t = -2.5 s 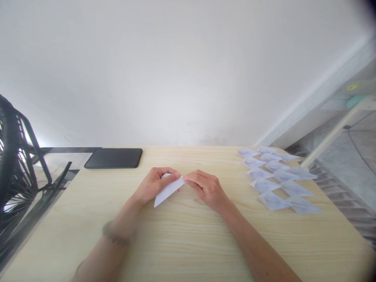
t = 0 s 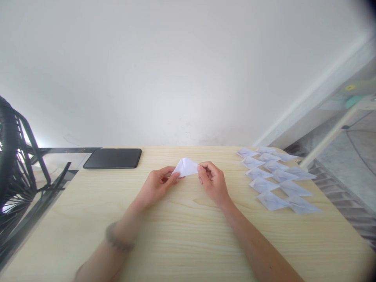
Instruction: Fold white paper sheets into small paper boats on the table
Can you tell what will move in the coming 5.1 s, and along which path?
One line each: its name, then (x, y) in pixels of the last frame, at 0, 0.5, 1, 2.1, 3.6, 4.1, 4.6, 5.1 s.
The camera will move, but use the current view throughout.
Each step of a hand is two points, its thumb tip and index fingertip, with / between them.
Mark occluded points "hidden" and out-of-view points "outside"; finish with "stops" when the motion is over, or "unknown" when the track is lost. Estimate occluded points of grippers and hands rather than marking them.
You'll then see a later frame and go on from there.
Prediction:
white folded paper: (186, 168) (187, 171) (187, 172) (181, 185) (181, 183) (182, 185) (182, 180) (184, 173)
left hand: (180, 175)/(184, 171) (183, 182)/(184, 165) (184, 183)/(185, 166) (180, 172)/(185, 176) stops
right hand: (200, 169)/(199, 172) (193, 177)/(191, 172) (192, 180)/(189, 177) (193, 182)/(186, 179) (188, 177)/(186, 179) (189, 178)/(188, 185) (191, 174)/(191, 182) (194, 171)/(192, 176)

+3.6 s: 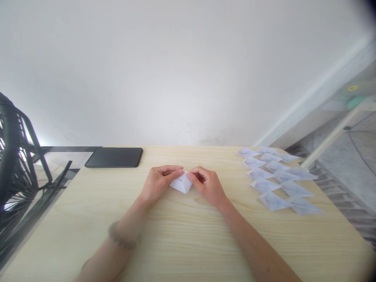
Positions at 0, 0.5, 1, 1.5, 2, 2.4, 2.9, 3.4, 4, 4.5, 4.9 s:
white folded paper: (182, 183) (183, 184) (183, 179) (185, 173) (183, 175) (182, 175) (181, 183) (183, 177) (185, 175) stops
left hand: (183, 172)/(183, 170) (183, 173)/(185, 169) (182, 171)/(187, 170) (183, 173)/(188, 170) (186, 182)/(186, 182) (187, 180)/(187, 179) (183, 171)/(184, 180) (181, 173)/(187, 177) (183, 183)/(185, 175) (181, 182)/(184, 172) (182, 186)/(183, 172)
right hand: (190, 176)/(188, 178) (190, 178)/(190, 185) (193, 174)/(192, 181) (195, 171)/(193, 176) (193, 173)/(192, 177) (194, 173)/(195, 181) (190, 177)/(194, 187) (194, 172)/(197, 182) (197, 171)/(193, 169) (196, 177)/(191, 171) (195, 178)/(190, 173)

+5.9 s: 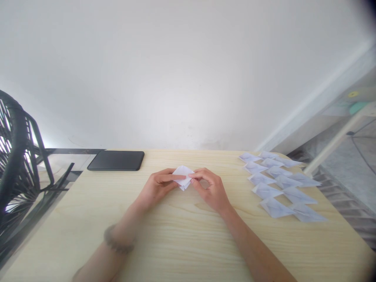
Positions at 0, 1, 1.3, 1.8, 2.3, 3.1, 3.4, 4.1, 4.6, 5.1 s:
white folded paper: (184, 177) (184, 182) (183, 182) (182, 182) (182, 184) (181, 183) (180, 185) (180, 191) (183, 181) (183, 190)
left hand: (180, 184)/(186, 179) (183, 180)/(186, 179) (183, 179)/(181, 170) (183, 179)/(183, 174) (182, 181)/(185, 177) (183, 179)/(186, 175) (183, 180)/(185, 179) (185, 181)/(187, 184) (179, 174)/(184, 176) (183, 180)/(183, 174)
right hand: (195, 180)/(189, 178) (194, 179)/(193, 181) (194, 178)/(195, 177) (192, 180)/(191, 181) (192, 181)/(191, 188) (191, 181)/(194, 191) (191, 182)/(193, 193) (189, 186)/(190, 193) (194, 180)/(192, 186) (192, 181)/(193, 188)

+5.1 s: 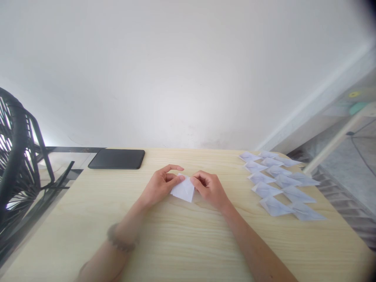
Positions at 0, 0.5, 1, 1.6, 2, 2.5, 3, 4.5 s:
white folded paper: (184, 188) (182, 179) (182, 175) (185, 179) (186, 175) (187, 168) (187, 170) (184, 184)
left hand: (184, 178)/(184, 173) (183, 176)/(182, 170) (184, 180)/(183, 177) (177, 181)/(183, 181) (179, 178)/(184, 174) (182, 175)/(183, 171) (182, 172)/(180, 169) (182, 179)/(188, 181)
right hand: (193, 180)/(194, 186) (193, 179)/(191, 184) (192, 181)/(190, 186) (196, 183)/(189, 181) (197, 178)/(191, 179) (199, 172)/(194, 172) (198, 172)/(197, 171) (190, 179)/(193, 187)

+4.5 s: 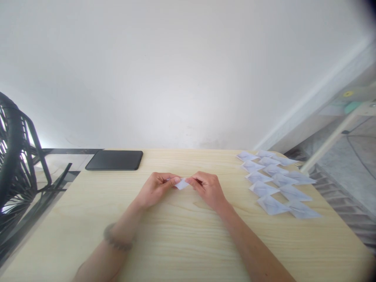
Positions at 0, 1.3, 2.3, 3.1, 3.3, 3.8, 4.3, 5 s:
white folded paper: (182, 184) (181, 180) (178, 179) (179, 177) (180, 180) (184, 178) stops
left hand: (180, 180)/(186, 181) (182, 182)/(183, 178) (179, 184)/(182, 175) (179, 175)/(183, 168) (180, 180)/(186, 174) (183, 182)/(188, 173) (181, 181)/(182, 175) (179, 174)/(185, 171)
right hand: (188, 180)/(191, 187) (187, 185)/(188, 190) (189, 181)/(190, 191) (181, 190)/(187, 191) (184, 186)/(188, 191) (188, 182)/(187, 176) (189, 181)/(188, 182) (191, 182)/(183, 177)

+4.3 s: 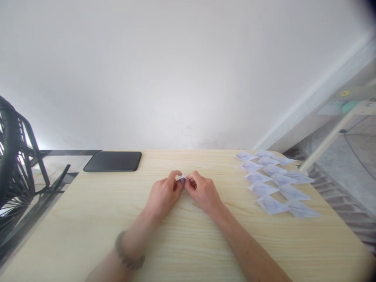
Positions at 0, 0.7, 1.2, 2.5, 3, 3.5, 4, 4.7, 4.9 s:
left hand: (180, 182)/(181, 175) (178, 175)/(184, 171) (181, 178)/(181, 177) (183, 185)/(183, 187) (185, 188)/(185, 187) (182, 179)/(185, 177) (185, 186)/(186, 182) (183, 180)/(186, 180) (183, 180)/(187, 180)

